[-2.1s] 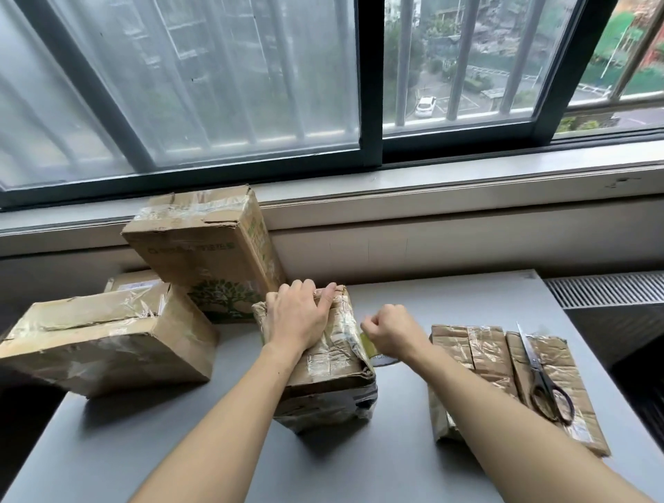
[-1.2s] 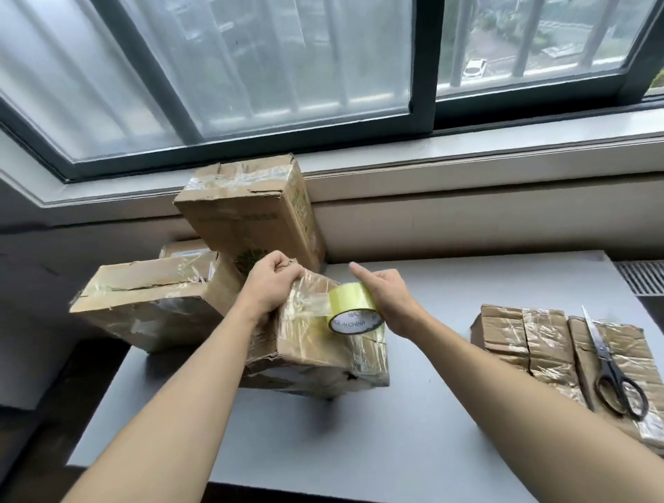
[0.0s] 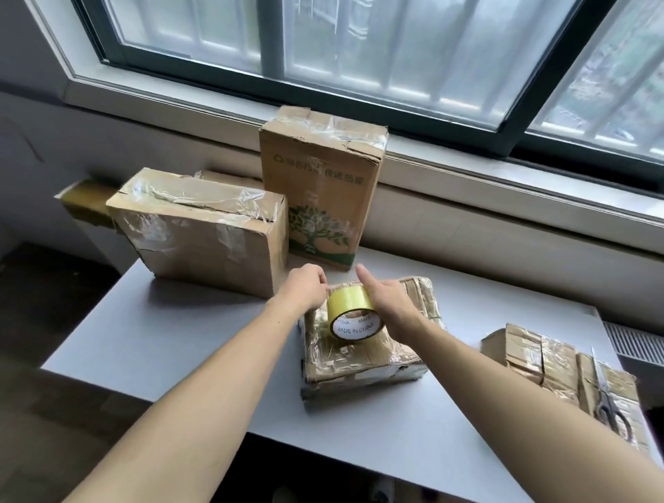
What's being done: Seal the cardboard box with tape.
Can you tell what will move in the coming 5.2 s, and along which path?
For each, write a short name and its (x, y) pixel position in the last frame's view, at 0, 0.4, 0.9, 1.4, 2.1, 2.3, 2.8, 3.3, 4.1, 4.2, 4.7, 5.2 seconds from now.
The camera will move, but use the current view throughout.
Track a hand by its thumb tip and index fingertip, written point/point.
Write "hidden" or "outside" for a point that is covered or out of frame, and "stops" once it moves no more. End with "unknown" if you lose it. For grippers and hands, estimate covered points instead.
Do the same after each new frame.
medium taped cardboard box with white labels: (368, 344) (373, 341) (380, 344) (374, 339) (379, 331) (375, 327) (376, 326) (372, 328) (382, 319) (404, 314) (389, 328) (371, 331)
yellowish packing tape roll: (354, 313) (359, 313) (408, 318) (412, 305) (447, 301) (469, 300) (446, 309) (447, 317) (456, 320) (472, 299) (421, 263) (381, 265)
left hand: (325, 279)/(327, 286) (335, 271)/(330, 295) (364, 271)/(358, 286) (368, 284)/(352, 294) (427, 274)/(395, 284) (419, 275)/(393, 287) (424, 278)/(395, 285) (443, 279)/(417, 289) (430, 276)/(421, 281) (433, 256)/(428, 265) (379, 237)/(372, 243) (351, 235)/(335, 248)
right hand: (350, 265)/(353, 294) (348, 271)/(371, 296) (392, 275)/(410, 294) (402, 268)/(430, 283) (445, 268)/(476, 284) (459, 264)/(491, 278) (437, 276)/(461, 299) (443, 286)/(461, 311) (455, 282)/(473, 303) (473, 256)/(488, 278) (408, 217)/(439, 250) (376, 219)/(390, 256)

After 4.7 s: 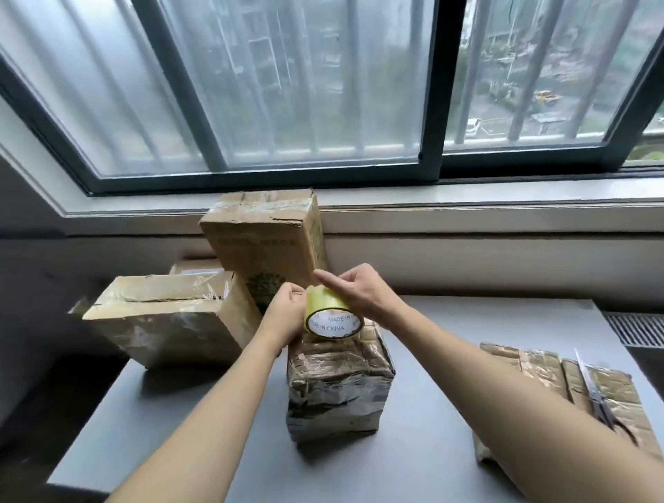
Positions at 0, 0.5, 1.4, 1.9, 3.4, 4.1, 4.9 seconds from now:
medium taped cardboard box with white labels: (337, 379) (309, 389) (326, 383) (327, 370) (339, 372) stops
yellowish packing tape roll: (332, 313) (304, 322) (337, 320) (380, 322) (379, 341) stops
black-handled scissors: (601, 404) (601, 404) (601, 404) (601, 404) (601, 404) (575, 353) (398, 315)
left hand: (311, 292)/(308, 298) (288, 296)/(280, 309) (318, 293)/(307, 313) (340, 294)/(322, 305) (521, 346)/(512, 345) (561, 340)/(542, 347) (397, 271)/(391, 290)
right hand: (311, 274)/(347, 297) (287, 282)/(311, 311) (331, 281)/(352, 299) (365, 292)/(387, 308) (539, 352)/(537, 358) (570, 356)/(575, 358) (395, 327)/(392, 318)

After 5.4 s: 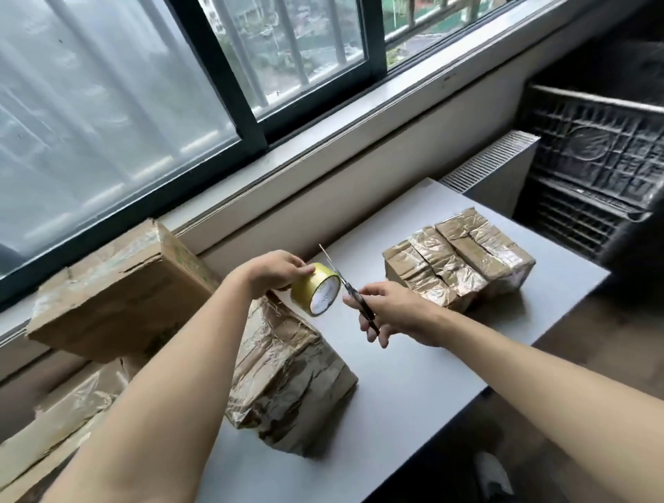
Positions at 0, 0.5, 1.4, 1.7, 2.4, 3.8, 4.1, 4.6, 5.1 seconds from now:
medium taped cardboard box with white labels: (285, 373) (285, 373) (285, 373) (285, 373) (285, 373) (287, 349) (287, 349) (302, 320) (302, 301)
yellowish packing tape roll: (315, 289) (311, 269) (313, 268) (316, 245) (313, 250) (320, 262) (323, 267) (326, 249) (305, 241)
black-handled scissors: (352, 290) (360, 313) (330, 307) (323, 310) (336, 296) (323, 234) (325, 237) (332, 220) (309, 219)
left hand: (318, 269)/(310, 284) (300, 257)/(304, 265) (301, 254)/(306, 262) (299, 242)/(306, 246) (301, 245)/(309, 252) (271, 325)/(247, 324) (267, 314)/(260, 314) (248, 280)/(235, 285) (240, 293)/(186, 325)
right hand: (342, 298)/(353, 311) (349, 321)/(362, 332) (313, 311)/(330, 321) (311, 314)/(321, 322) (334, 312)/(340, 312) (320, 258)/(321, 247) (329, 263)/(328, 252) (330, 244)/(330, 234) (301, 242)/(307, 232)

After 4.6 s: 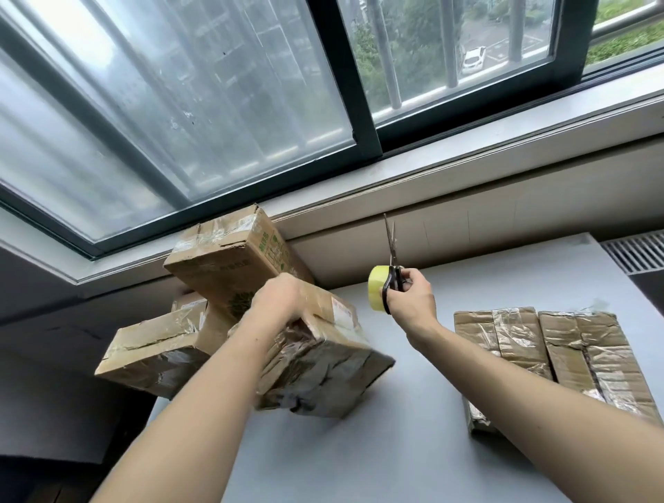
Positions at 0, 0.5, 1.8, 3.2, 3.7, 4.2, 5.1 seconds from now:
medium taped cardboard box with white labels: (316, 353) (334, 331) (362, 281) (375, 275) stops
yellowish packing tape roll: (382, 288) (366, 271) (381, 261) (516, 308) (446, 352) (444, 360) (449, 364)
black-handled scissors: (393, 264) (373, 255) (388, 241) (542, 290) (430, 346) (415, 349) (445, 348)
small crumpled cardboard box with crosswise tape: (501, 353) (501, 353) (501, 353) (486, 389) (381, 407) (365, 403) (375, 392)
left hand: (293, 292)/(285, 290) (286, 298)/(243, 304) (332, 290)/(326, 279) (476, 362)/(443, 333) (358, 379)/(333, 373) (337, 371)/(334, 362) (408, 362)/(346, 333)
right hand: (382, 288)/(388, 278) (356, 273)/(366, 265) (373, 263)/(378, 250) (522, 315)/(536, 304) (438, 355)/(443, 349) (410, 368)/(424, 371) (462, 360)/(463, 360)

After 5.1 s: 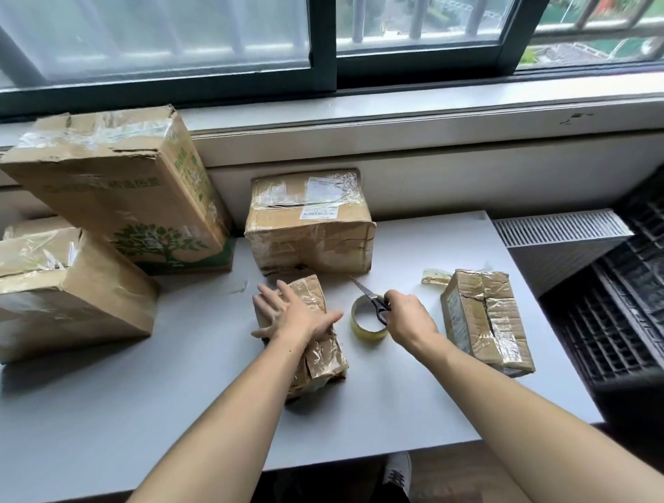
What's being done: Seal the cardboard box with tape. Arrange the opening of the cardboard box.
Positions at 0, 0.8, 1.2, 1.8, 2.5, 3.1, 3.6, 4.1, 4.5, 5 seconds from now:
yellowish packing tape roll: (369, 318) (369, 318) (369, 318) (369, 318) (369, 318) (369, 312) (339, 262) (311, 275) (288, 278) (285, 280)
black-handled scissors: (376, 299) (388, 324) stops
small crumpled cardboard box with crosswise tape: (306, 340) (287, 347) (292, 360) (284, 353) (284, 355) (295, 345) (291, 348) stops
left hand: (342, 311)/(276, 281) (300, 363)/(267, 299) (293, 384)/(291, 311) (245, 358)/(250, 321) (244, 347)/(244, 348) (283, 316)/(286, 311) (319, 284)/(308, 254) (301, 265)/(309, 246) (296, 304)/(287, 247) (272, 266)/(267, 241)
right hand: (390, 310)/(390, 309) (335, 313)/(342, 300) (307, 388)/(298, 307) (296, 377)/(287, 319) (298, 378)/(290, 330) (356, 333)/(362, 318) (344, 280)/(343, 278) (307, 263)/(299, 265) (294, 265)/(282, 262) (281, 268)/(265, 264)

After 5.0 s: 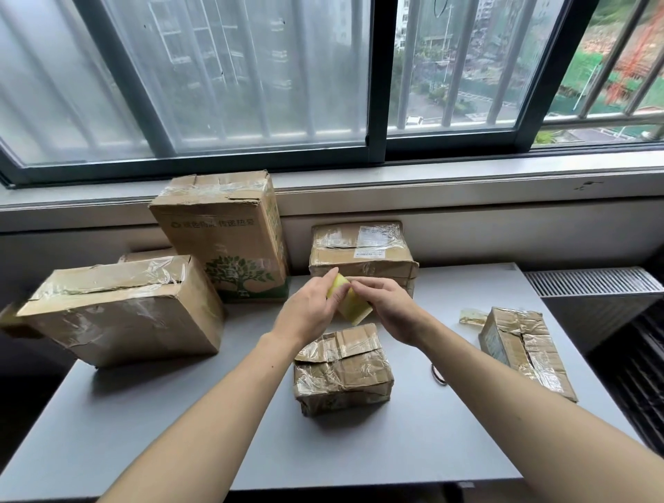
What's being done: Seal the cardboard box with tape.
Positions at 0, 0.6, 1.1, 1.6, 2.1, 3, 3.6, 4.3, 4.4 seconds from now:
yellowish packing tape roll: (350, 299) (348, 262) (346, 250) (340, 247) (344, 265) (342, 268) (336, 265) stops
left hand: (344, 284)/(336, 268) (336, 256)/(346, 266) (329, 253)/(343, 254) (322, 265)/(335, 252) (334, 258)/(331, 254) (329, 259)/(328, 258) (313, 260)/(318, 260) stops
right hand: (351, 286)/(337, 283) (354, 259)/(366, 250) (341, 259)/(336, 254) (335, 255)/(332, 254) (336, 266)/(334, 253) (335, 268)/(331, 257) (327, 268)/(332, 272) (324, 276)/(331, 276) (326, 273)/(337, 275)

